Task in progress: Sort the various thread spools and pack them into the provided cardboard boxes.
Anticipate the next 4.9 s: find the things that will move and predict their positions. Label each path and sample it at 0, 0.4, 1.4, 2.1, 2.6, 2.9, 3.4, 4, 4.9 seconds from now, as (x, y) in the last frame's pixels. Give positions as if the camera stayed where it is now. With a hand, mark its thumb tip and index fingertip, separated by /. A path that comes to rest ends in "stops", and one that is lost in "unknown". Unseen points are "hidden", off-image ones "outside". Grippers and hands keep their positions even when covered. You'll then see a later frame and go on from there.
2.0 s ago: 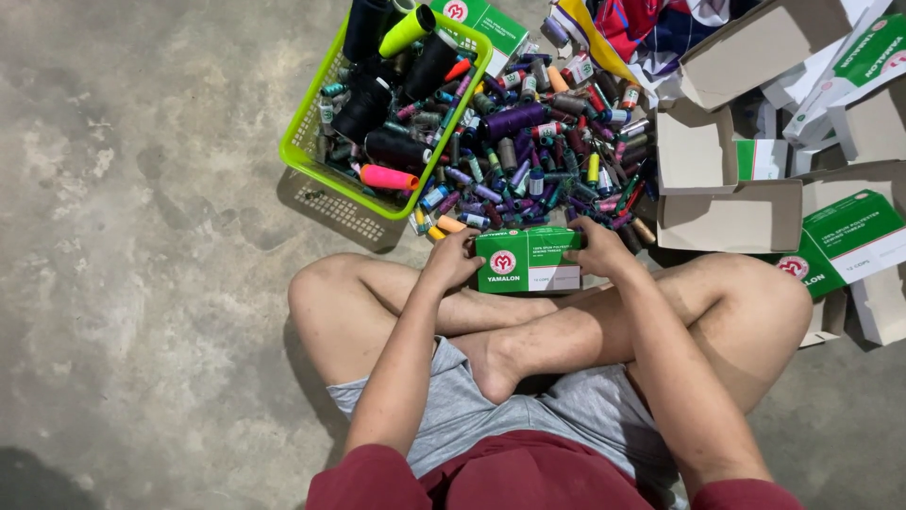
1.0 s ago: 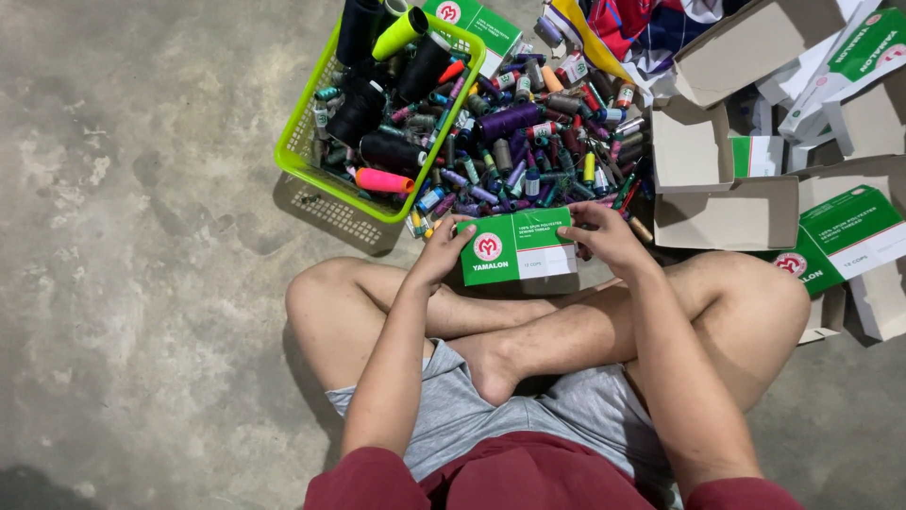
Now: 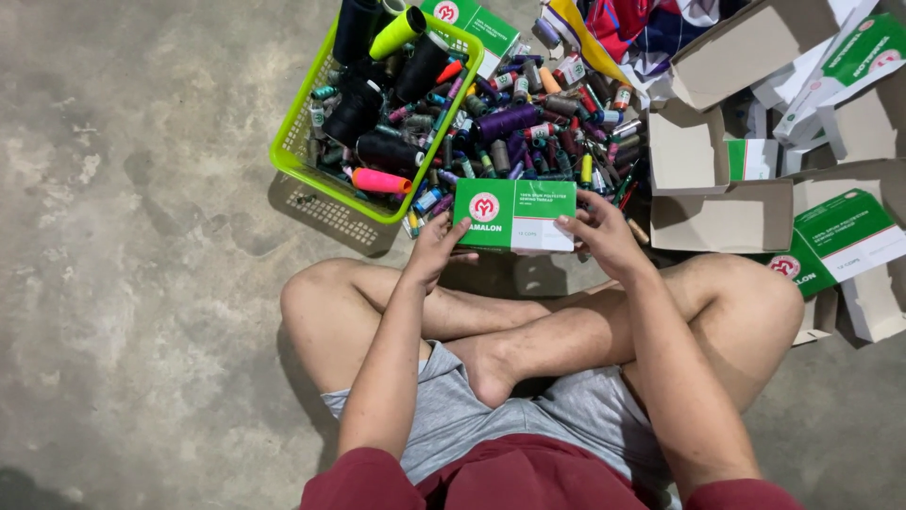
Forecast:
closed green and white Yamalon box: (514, 215) (531, 191) (537, 184) (512, 228) (515, 302) (557, 199) (557, 103) (503, 5) (477, 11)
left hand: (470, 218)/(470, 213) (436, 199)/(454, 205) (447, 205)/(459, 203) (446, 226)/(454, 224) (454, 262)/(467, 238) (466, 231)/(468, 221) (474, 145)/(472, 132) (465, 99)/(461, 72) (469, 98)/(465, 83)
right hand: (555, 222)/(562, 195) (567, 213)/(573, 189) (579, 204)/(577, 186) (555, 258)/(565, 235) (555, 355)/(569, 310) (590, 259)/(604, 235) (581, 154)/(604, 135) (521, 36)/(551, 33) (504, 59)/(514, 41)

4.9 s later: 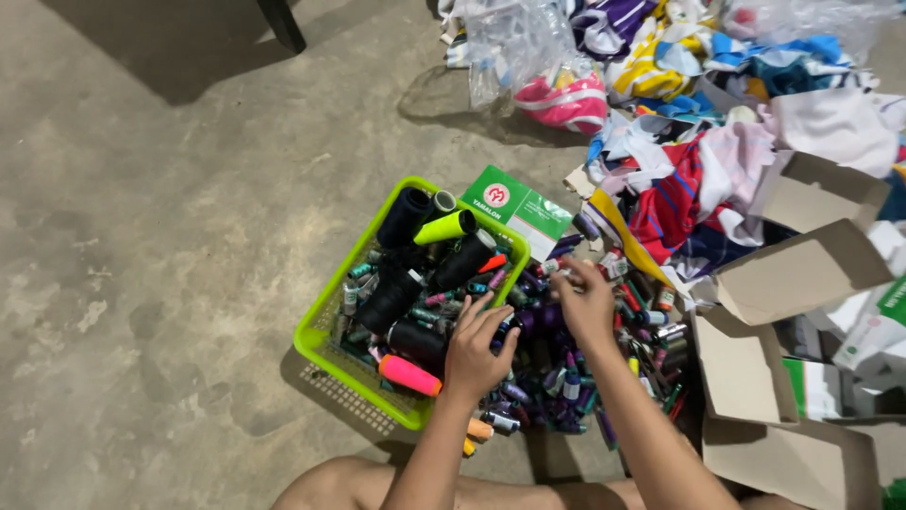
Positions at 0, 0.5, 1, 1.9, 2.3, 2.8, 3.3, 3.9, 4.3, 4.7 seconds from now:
left hand: (519, 327)/(515, 309) (566, 398)/(570, 394) outside (570, 501)/outside outside outside outside (650, 491)/(650, 474) (648, 486)/(645, 475) (662, 468)/(679, 464)
right hand: (551, 275)/(561, 257) (652, 492)/(647, 476) outside outside outside outside/(604, 505) (690, 478)/(693, 438) (697, 467)/(703, 444) (690, 429)/(694, 426) (685, 418)/(687, 419)

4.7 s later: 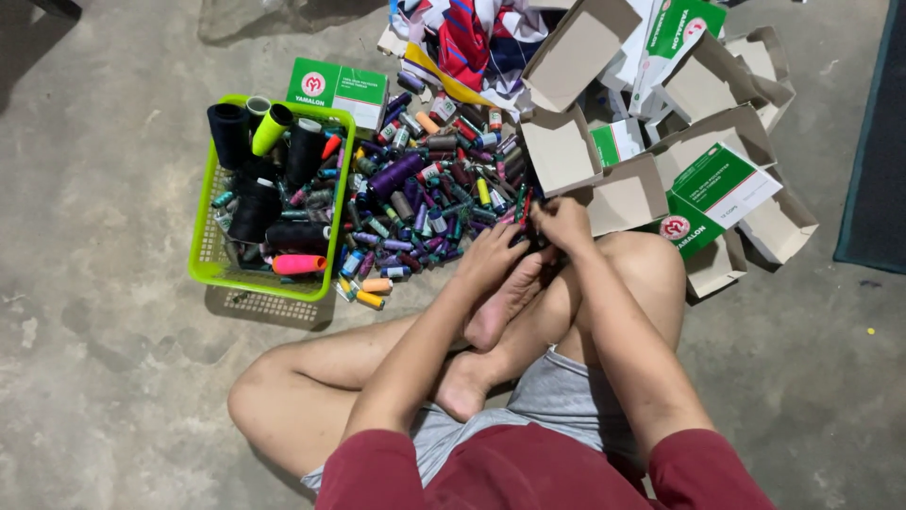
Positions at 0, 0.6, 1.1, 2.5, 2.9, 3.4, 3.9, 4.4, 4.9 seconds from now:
green and white Yamalon box lid: (619, 198) (619, 198) (619, 198) (496, 254) (471, 267) (656, 158) (627, 172) stops
white cardboard box tray: (561, 150) (561, 150) (561, 150) (561, 150) (561, 150) (561, 150) (576, 140) (497, 189) (454, 314)
left hand: (515, 253)/(528, 244) (507, 255)/(515, 242) (474, 262)/(479, 241) (446, 281)/(449, 260) (406, 286)/(402, 268) (469, 281)/(468, 267) (571, 190)/(570, 163) (452, 216)/(456, 213) (512, 349)/(504, 340)
right hand: (532, 210)/(540, 213) (538, 202)/(531, 193) (547, 194)/(547, 179) (524, 301)/(516, 287) (512, 301)/(511, 266) (607, 239)/(626, 212) (604, 229)/(603, 227) (594, 229)/(595, 229) (501, 300)/(502, 299)

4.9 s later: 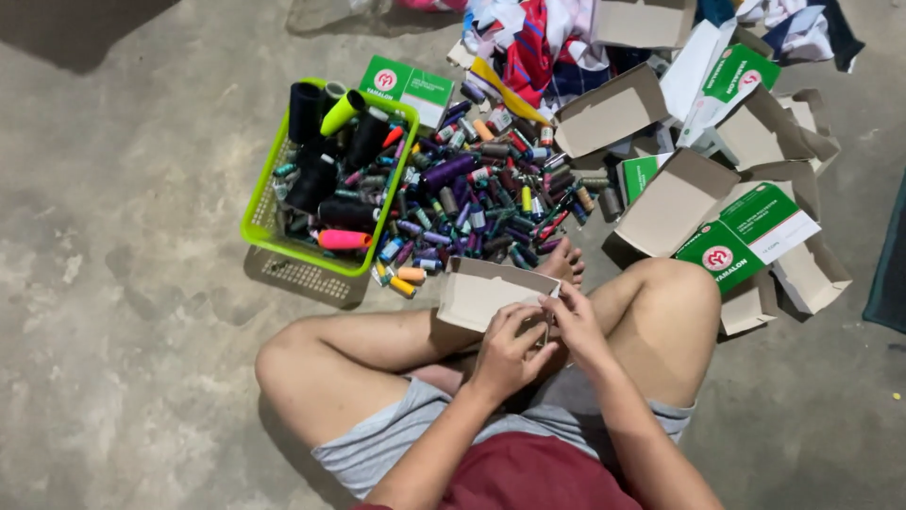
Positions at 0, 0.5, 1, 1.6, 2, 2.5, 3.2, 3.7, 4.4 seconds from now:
white cardboard box tray: (497, 297) (492, 319) (489, 334) stops
left hand: (552, 336)/(545, 325) (439, 315)/(437, 298) (438, 317)/(439, 309) (405, 272)/(407, 268) (411, 275)/(412, 272) (414, 276)/(413, 274) (414, 275)/(415, 271) (413, 273)/(414, 271) (408, 267)/(409, 265)
right hand: (542, 294)/(542, 293) (529, 301)/(535, 278) (522, 310)/(526, 294) (517, 280)/(517, 273) (465, 252)/(459, 251) (457, 245)/(462, 241) (475, 232)/(477, 230) (455, 229)/(455, 215) (418, 208)/(421, 200)

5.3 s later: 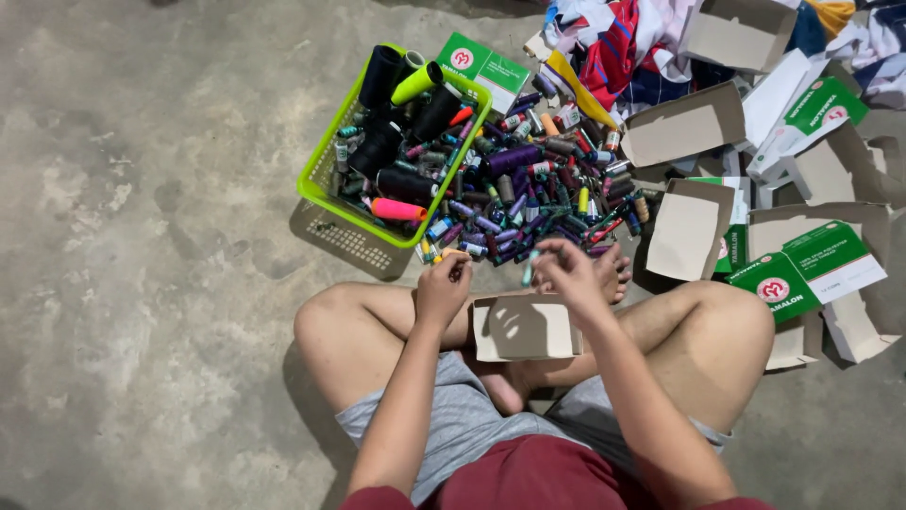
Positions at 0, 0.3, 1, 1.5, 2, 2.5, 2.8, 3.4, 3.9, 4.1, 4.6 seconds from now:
slim teal thread spool: (529, 268) (512, 301) (480, 318) (484, 320) (483, 317) (496, 313) (497, 313) (486, 317) stops
pale mint thread spool: hidden hidden hidden hidden hidden hidden hidden (518, 221) (521, 222) (523, 222) (541, 265)
left hand: (468, 266)/(470, 261) (485, 295)/(484, 286) (481, 292)/(487, 284) (487, 300)/(490, 291) (493, 303)/(491, 292) (494, 298)/(492, 291) (499, 307)/(494, 289) (497, 294)/(486, 286) stops
right hand: (533, 263)/(536, 246) (512, 295)/(519, 287) (491, 323)/(487, 306) (534, 309)/(532, 297) (571, 305)/(576, 294) (569, 287)/(570, 283) (535, 253)/(532, 251) (513, 225)/(530, 227) (514, 227)/(528, 232) (529, 230)/(533, 236) (552, 273)/(551, 262)

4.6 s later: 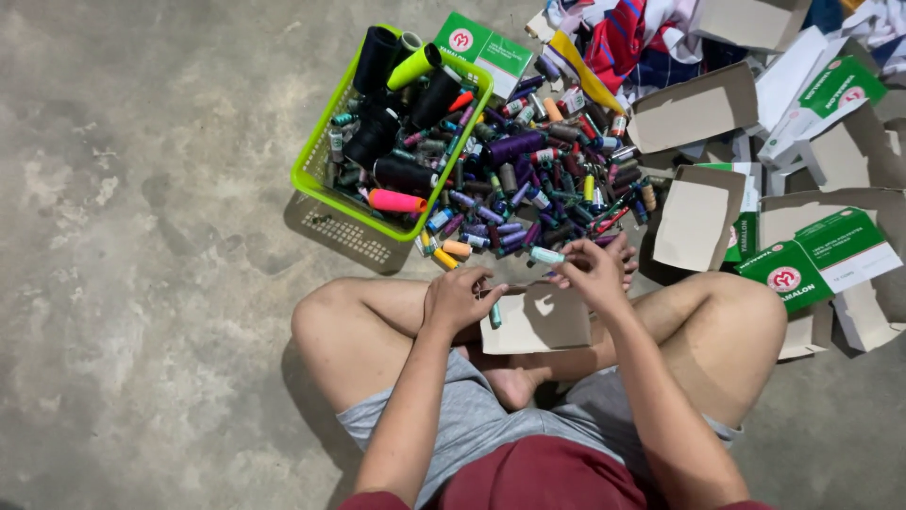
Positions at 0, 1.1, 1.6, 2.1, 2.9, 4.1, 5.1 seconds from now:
white cardboard box tray: (535, 317) (534, 319) (541, 318) (546, 338) (576, 390) (537, 343) (535, 333)
slim teal thread spool: (494, 313) (492, 311) (492, 315) (496, 336) (502, 384) hidden (477, 332)
pale mint thread spool: (546, 256) (562, 310) (572, 302) (572, 315) (620, 393) (493, 335) (490, 324)
left hand: (503, 285)/(491, 275) (495, 323)/(499, 312) (503, 333)/(499, 303) (512, 383)/(505, 318) (520, 437)/(518, 369) (499, 382)/(501, 309) (497, 346)/(496, 301)
right hand: (558, 264)/(557, 253) (573, 311)/(580, 299) (580, 302)/(590, 296) (583, 314)/(591, 303) (628, 397)/(649, 385) (512, 354)/(515, 327) (508, 337)/(502, 322)

